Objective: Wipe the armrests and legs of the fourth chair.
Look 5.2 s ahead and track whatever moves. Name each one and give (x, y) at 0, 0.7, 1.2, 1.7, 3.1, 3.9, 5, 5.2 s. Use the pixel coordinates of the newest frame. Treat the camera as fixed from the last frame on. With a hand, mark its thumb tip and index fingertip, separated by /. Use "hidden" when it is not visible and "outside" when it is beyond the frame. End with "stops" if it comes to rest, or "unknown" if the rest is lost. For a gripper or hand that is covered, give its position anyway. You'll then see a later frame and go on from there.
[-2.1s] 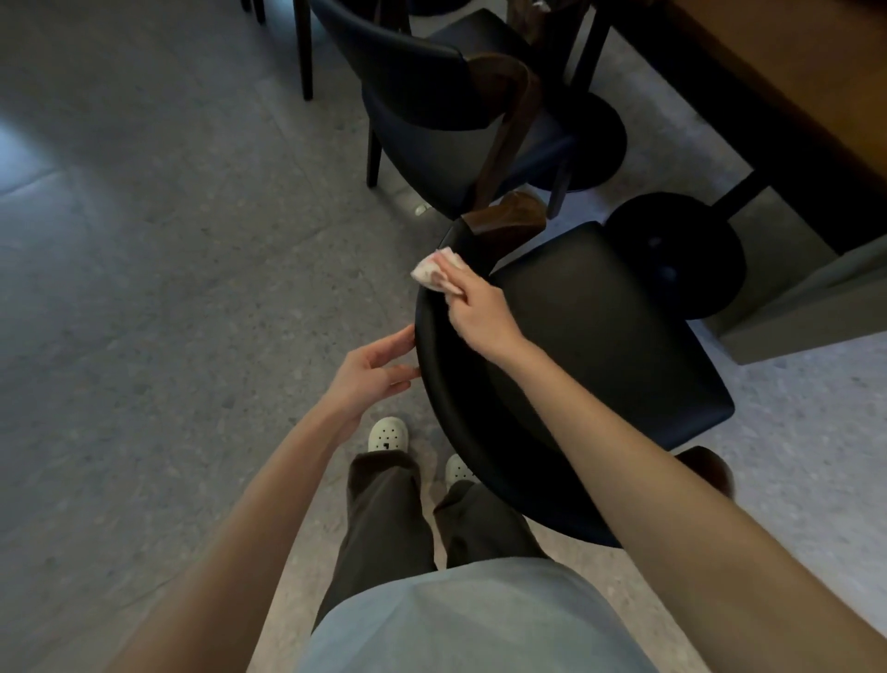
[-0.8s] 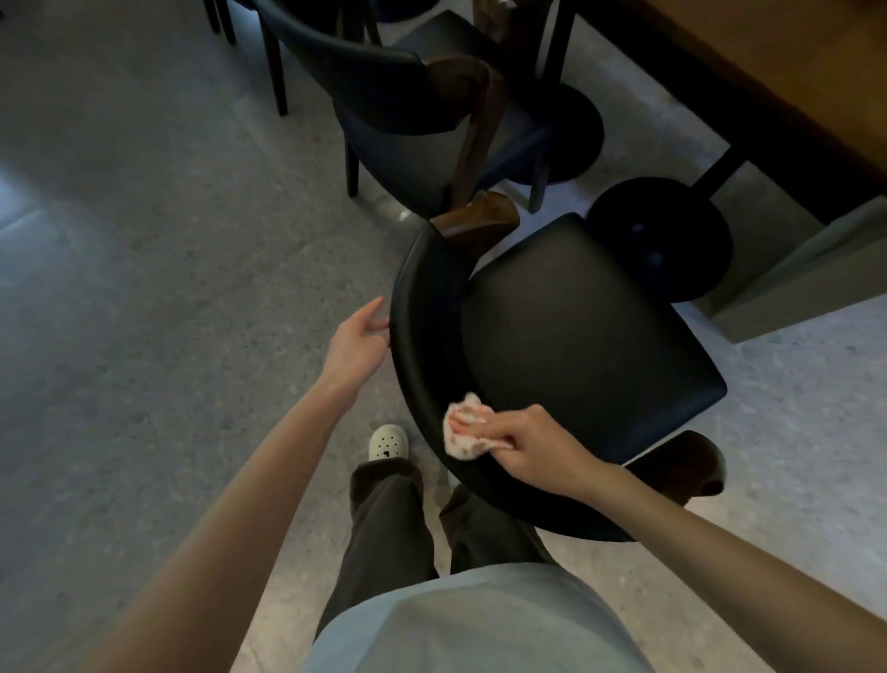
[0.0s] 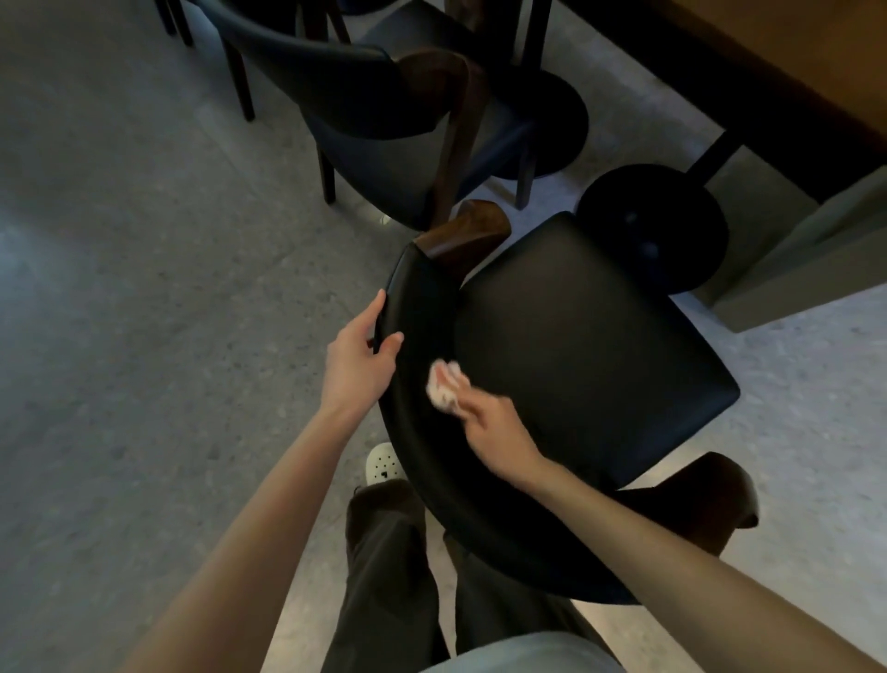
white speckled cloth: (446, 386) (451, 413) (529, 449) (500, 505) (538, 504) (589, 554) (742, 494) (738, 491)
left hand: (397, 331)/(376, 283) (395, 364)/(367, 316) (396, 392)/(370, 346) (395, 422)/(372, 369) (494, 513)/(466, 461) (518, 526)/(480, 470) (661, 547)/(642, 523) (688, 542)/(664, 529)
right hand: (461, 412)/(438, 375) (480, 437)/(440, 394) (556, 473)/(515, 431) (539, 524)/(483, 482) (571, 519)/(524, 483) (605, 554)/(557, 521) (734, 524)/(713, 483) (732, 518)/(707, 474)

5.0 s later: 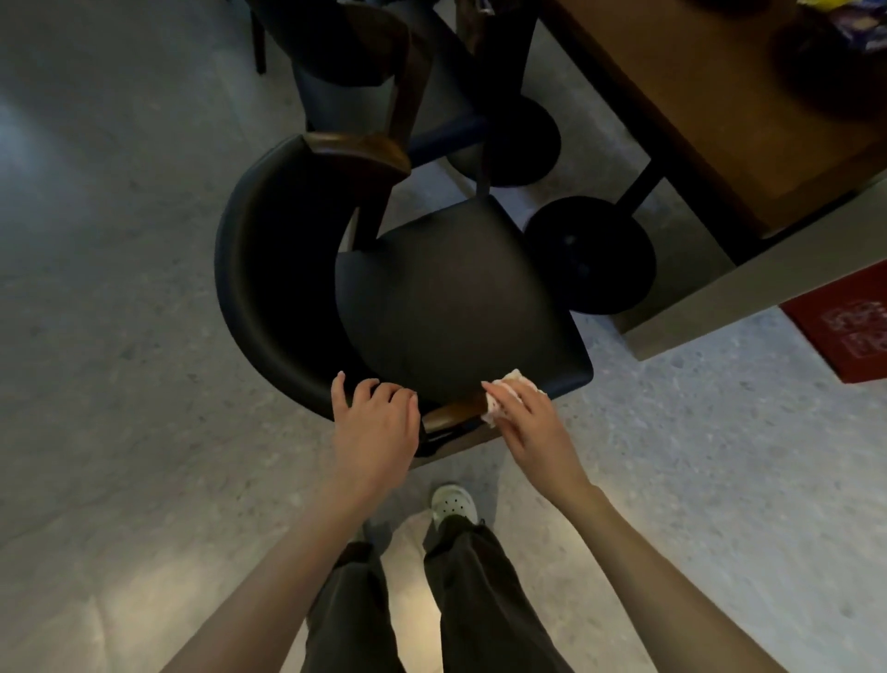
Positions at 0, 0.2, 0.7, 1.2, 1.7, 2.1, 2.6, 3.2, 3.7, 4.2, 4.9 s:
white speckled cloth: (507, 394) (509, 395) (526, 413) (483, 392) (362, 338) (252, 241) (296, 134) (398, 135) (378, 144) (314, 106) (111, 216)
left hand: (410, 398)/(415, 392) (434, 400)/(433, 405) (434, 405)/(432, 412) (421, 408)/(422, 400) (269, 305)/(259, 261) (213, 226)/(228, 196) (254, 145)/(278, 138) (302, 147)/(317, 155) (300, 144)/(310, 146) (266, 108)/(311, 84) (116, 137)/(117, 135)
right hand: (495, 418)/(488, 381) (498, 416)/(489, 377) (500, 417)/(519, 381) (466, 417)/(445, 384) (352, 320)/(377, 287) (248, 224)/(284, 211) (293, 116)/(338, 111) (368, 141)/(362, 123) (371, 120)/(391, 125) (340, 72)/(379, 86) (138, 242)/(173, 253)

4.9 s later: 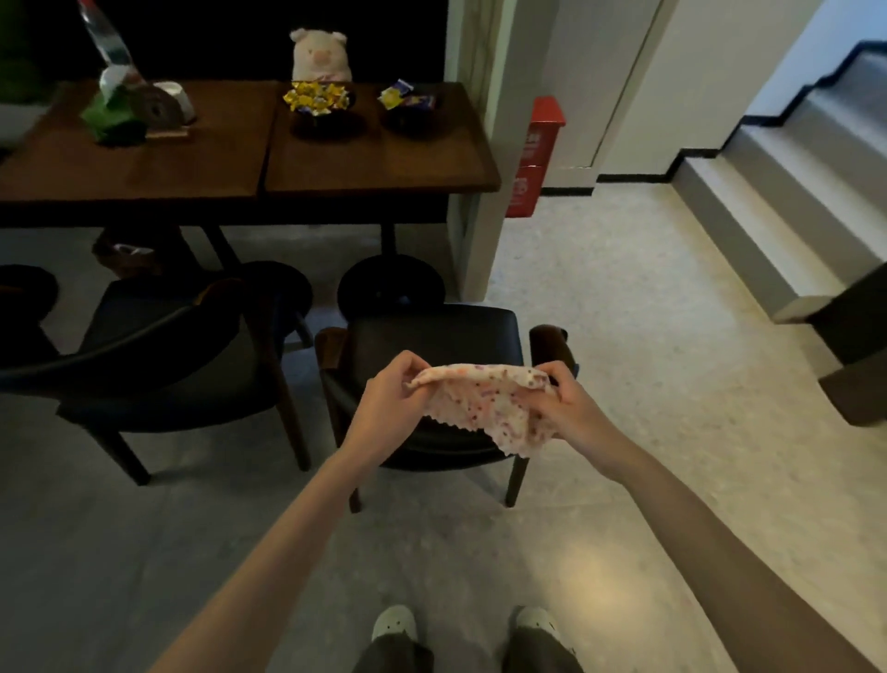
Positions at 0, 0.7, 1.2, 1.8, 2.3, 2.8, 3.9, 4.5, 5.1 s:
white speckled cloth: (482, 402) (726, 452) (656, 386) (581, 343) (564, 363) (544, 412) (519, 487) (538, 470) (686, 410)
left hand: (439, 378)/(437, 377) (675, 450)/(668, 447) (626, 399)/(621, 402) (586, 360)/(566, 360) (578, 377)/(567, 360) (552, 434)/(544, 420) (531, 497)/(518, 484) (542, 480)/(537, 479) (670, 440)/(671, 436)
right hand: (515, 383)/(519, 374) (759, 432)/(756, 438) (678, 367)/(675, 372) (587, 326)/(588, 332) (565, 351)/(555, 348) (549, 404)/(544, 400) (521, 482)/(514, 483) (535, 466)/(537, 466) (691, 388)/(685, 387)

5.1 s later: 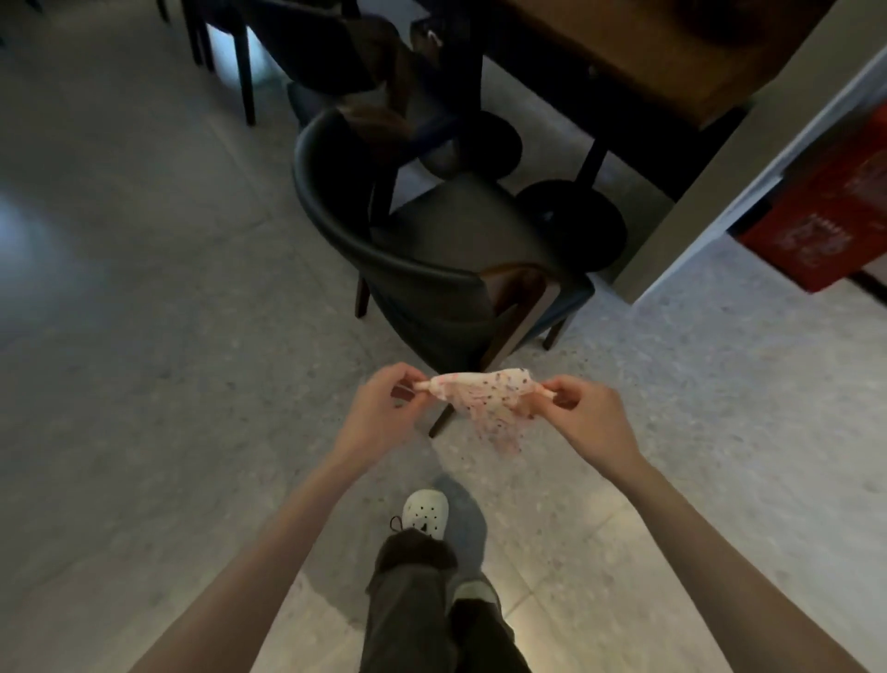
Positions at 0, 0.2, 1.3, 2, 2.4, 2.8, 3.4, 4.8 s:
white speckled cloth: (488, 400) (455, 389) (138, 59) (293, 12) (304, 65) (352, 127) (372, 196) (363, 259)
left hand: (432, 392)/(432, 386) (376, 369)/(372, 360) (100, 9)/(110, 27) outside (312, 33)/(316, 47) (354, 107)/(361, 117) (368, 194)/(372, 191) (369, 253)/(370, 250)
right hand: (523, 395)/(526, 394) (510, 369)/(511, 373) (186, 37)/(196, 47) (307, 13)/(318, 22) (304, 76)/(313, 89) (341, 139)/(359, 147) (366, 200)/(380, 201) (359, 260)/(372, 260)

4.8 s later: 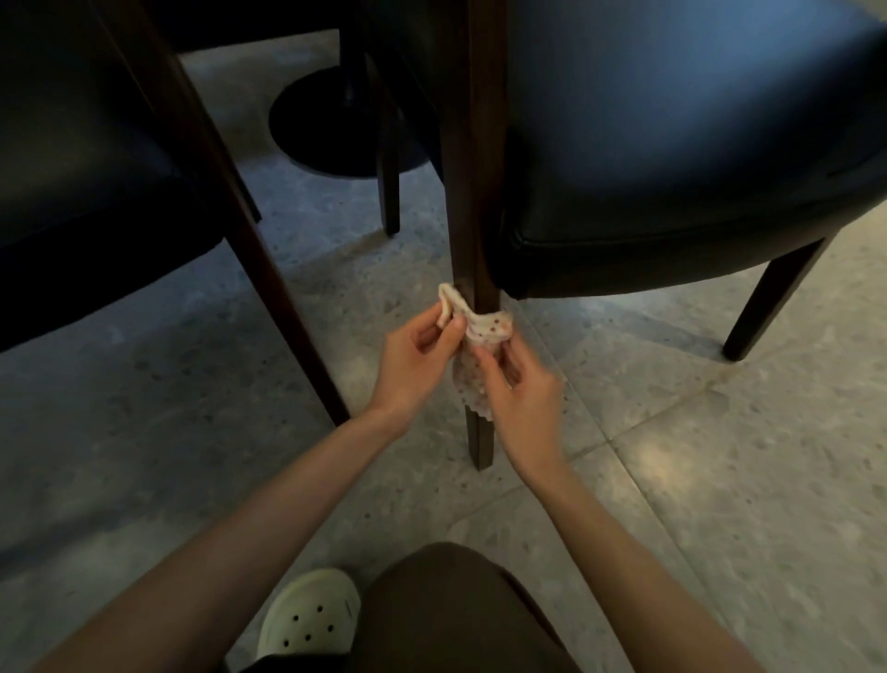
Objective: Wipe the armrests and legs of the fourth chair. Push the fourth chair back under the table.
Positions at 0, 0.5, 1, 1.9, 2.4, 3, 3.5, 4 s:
white speckled cloth: (478, 340) (481, 448) (481, 384) hidden hidden hidden hidden outside
black padded chair with wooden armrests: (665, 125) (665, 125) (665, 125) (665, 125) (665, 125) (665, 125) (665, 125) (666, 170)
left hand: (460, 321)/(469, 302) (470, 443)/(476, 421) (459, 364)/(460, 359) unknown
right hand: (480, 349)/(489, 315) (473, 450)/(477, 424) (495, 385)/(493, 370) unknown

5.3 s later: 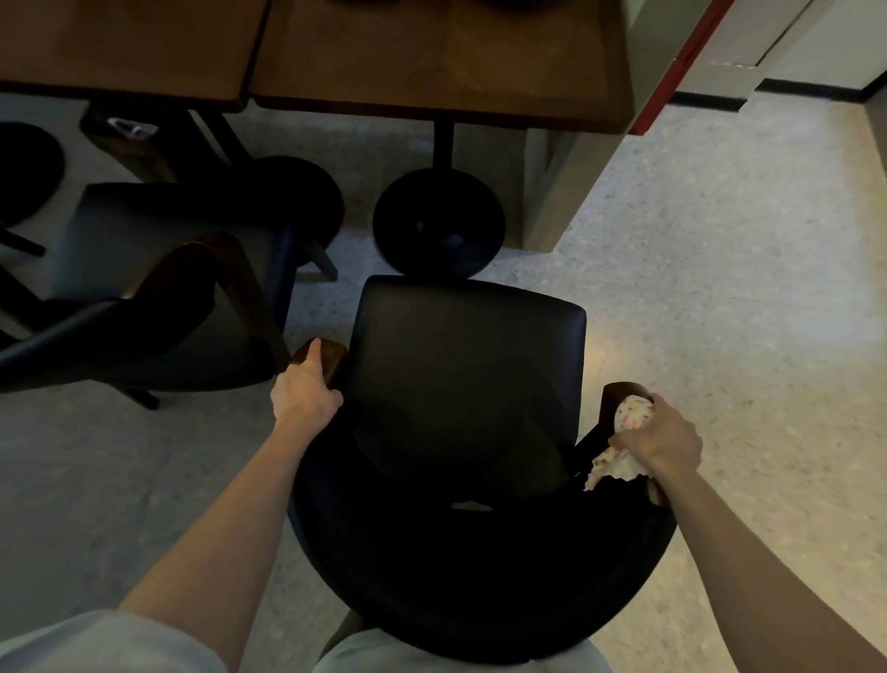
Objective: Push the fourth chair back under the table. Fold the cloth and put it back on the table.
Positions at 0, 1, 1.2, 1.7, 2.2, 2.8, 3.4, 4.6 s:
white speckled cloth: (622, 441) (574, 292) (572, 281) (561, 275) (510, 242) (724, 279) (881, 230) outside
black padded chair with wooden armrests: (468, 451) (441, 337) (441, 328) (439, 319) (431, 314) stops
left hand: (337, 391)/(311, 335) (309, 267)/(282, 223) (310, 254)/(284, 211) (311, 253)/(289, 213) (488, 276)/(484, 197) (715, 194)/(725, 200) (853, 155)/(865, 160) outside
right hand: (608, 432)/(648, 394) (559, 286)/(591, 248) (559, 275)/(589, 237) (559, 253)/(581, 231) (491, 198)/(528, 181) (727, 242)/(720, 229) outside outside

